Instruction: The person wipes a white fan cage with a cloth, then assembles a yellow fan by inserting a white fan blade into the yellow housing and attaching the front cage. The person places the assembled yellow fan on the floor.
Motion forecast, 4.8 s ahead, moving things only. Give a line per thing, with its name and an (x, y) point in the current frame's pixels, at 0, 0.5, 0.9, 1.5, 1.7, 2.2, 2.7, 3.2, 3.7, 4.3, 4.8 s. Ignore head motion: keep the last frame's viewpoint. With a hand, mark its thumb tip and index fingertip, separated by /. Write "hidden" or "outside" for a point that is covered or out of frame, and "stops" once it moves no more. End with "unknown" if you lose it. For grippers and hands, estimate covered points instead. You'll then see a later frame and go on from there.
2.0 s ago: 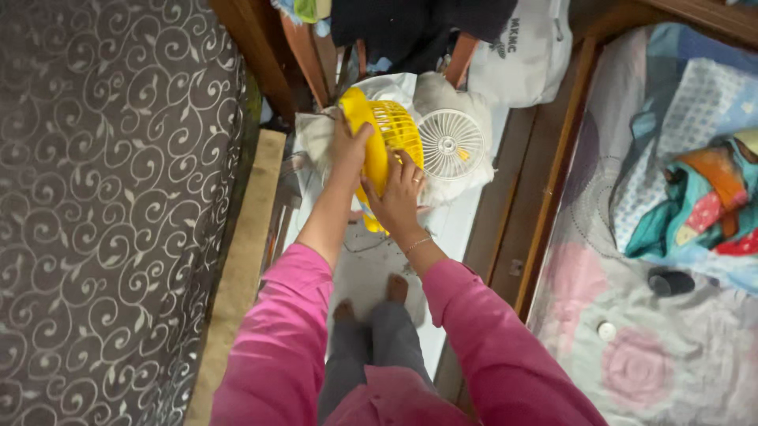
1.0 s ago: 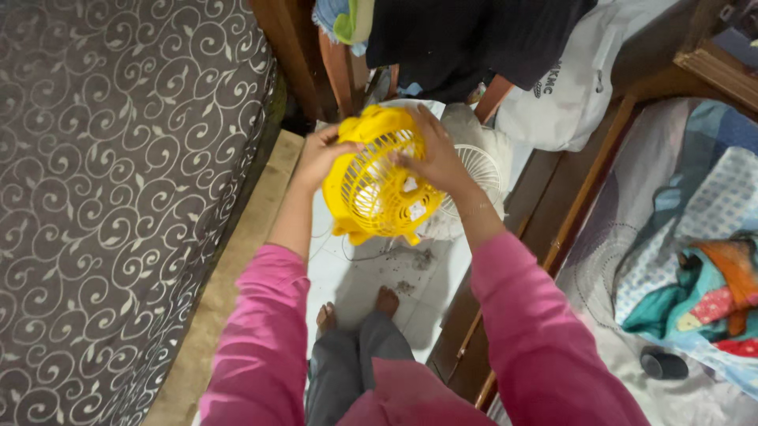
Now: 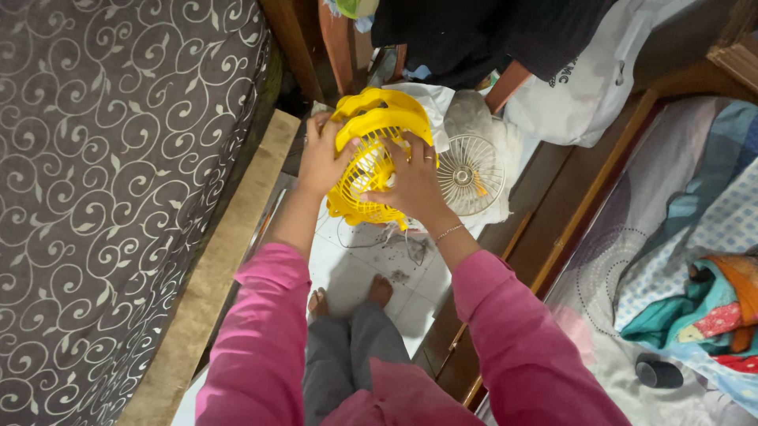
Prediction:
yellow plastic fan: (379, 160) (376, 163) (373, 164) (377, 165) (374, 161) (375, 162) (374, 164) (370, 170) stops
left hand: (353, 140)/(340, 124) (346, 138)/(337, 133) (346, 137)/(338, 132) (343, 141)/(338, 132) (335, 134)/(334, 127) (326, 129)/(328, 118) (346, 129)/(339, 122) (346, 143)/(348, 129) (355, 134)/(349, 127) (350, 137)/(346, 113) (350, 141)/(341, 107)
right hand: (369, 193)/(388, 141) (382, 207)/(395, 130) (365, 203)/(387, 138) (396, 194)/(424, 141) (387, 214)/(426, 150) (393, 194)/(422, 146) (400, 138)/(408, 117) (375, 127)/(377, 116) (380, 124)/(382, 115) (379, 120)/(377, 115) (372, 126)/(361, 111)

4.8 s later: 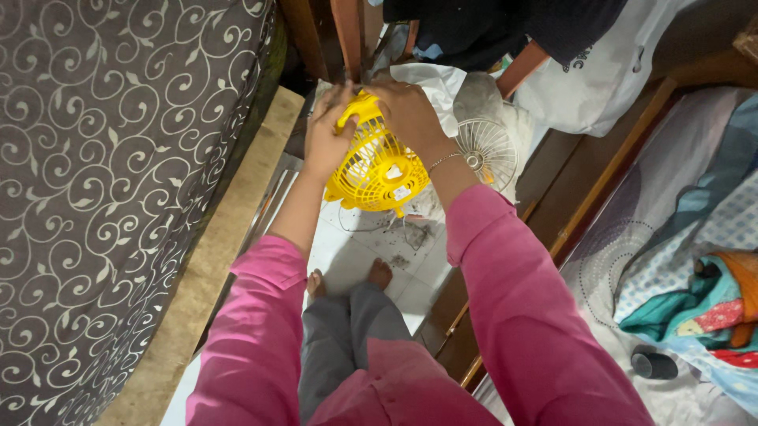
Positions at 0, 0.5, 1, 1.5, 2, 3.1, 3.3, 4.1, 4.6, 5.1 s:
yellow plastic fan: (375, 155) (381, 155) (387, 140) (392, 144) (371, 144) (376, 133) (374, 132) (377, 132) (379, 134) (383, 135)
left hand: (353, 119)/(345, 82) (349, 120)/(337, 103) (347, 111)/(331, 90) (352, 114)/(334, 106) (326, 133)/(316, 132) (302, 119)/(333, 122) (298, 121)/(333, 119) (305, 111)/(328, 112) (307, 111)/(337, 114) (323, 111)/(350, 112)
right hand: (377, 104)/(366, 87) (381, 107)/(377, 89) (529, 170)/(536, 166) (374, 197)/(424, 137) (409, 194)/(439, 175) (411, 188)/(418, 179) (408, 186)/(418, 179) (410, 187)/(417, 179) (409, 189)/(418, 184) (415, 187)/(421, 175)

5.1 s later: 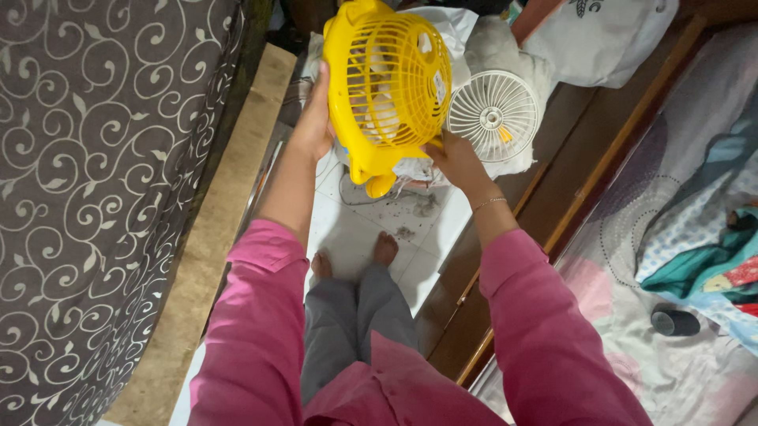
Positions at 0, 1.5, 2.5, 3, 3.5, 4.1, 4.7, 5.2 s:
yellow plastic fan: (386, 90) (382, 83) (395, 92) (415, 107) (438, 112) (433, 117) (375, 63) (372, 62)
round white fan cage: (490, 116) (493, 82) (480, 89) stops
left hand: (319, 66)/(349, 66) (349, 73)/(343, 55) (372, 83)/(360, 56) (398, 97)/(385, 69) (434, 73)/(414, 30) (433, 79)/(413, 34) (384, 18)/outside unknown
right hand: (423, 146)/(429, 132) (535, 123)/(530, 121) (493, 166)/(486, 164) (435, 241)/(432, 235) (416, 271)/(415, 269) (417, 268)/(417, 266) (452, 216)/(451, 214) (442, 180)/(443, 178)

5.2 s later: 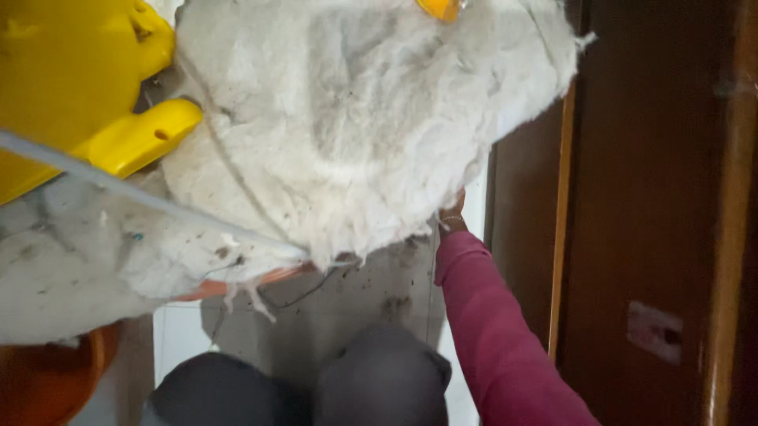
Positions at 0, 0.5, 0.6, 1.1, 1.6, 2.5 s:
right hand: (433, 182)/(434, 178) (504, 135)/(499, 139) (558, 106)/(548, 112) unknown

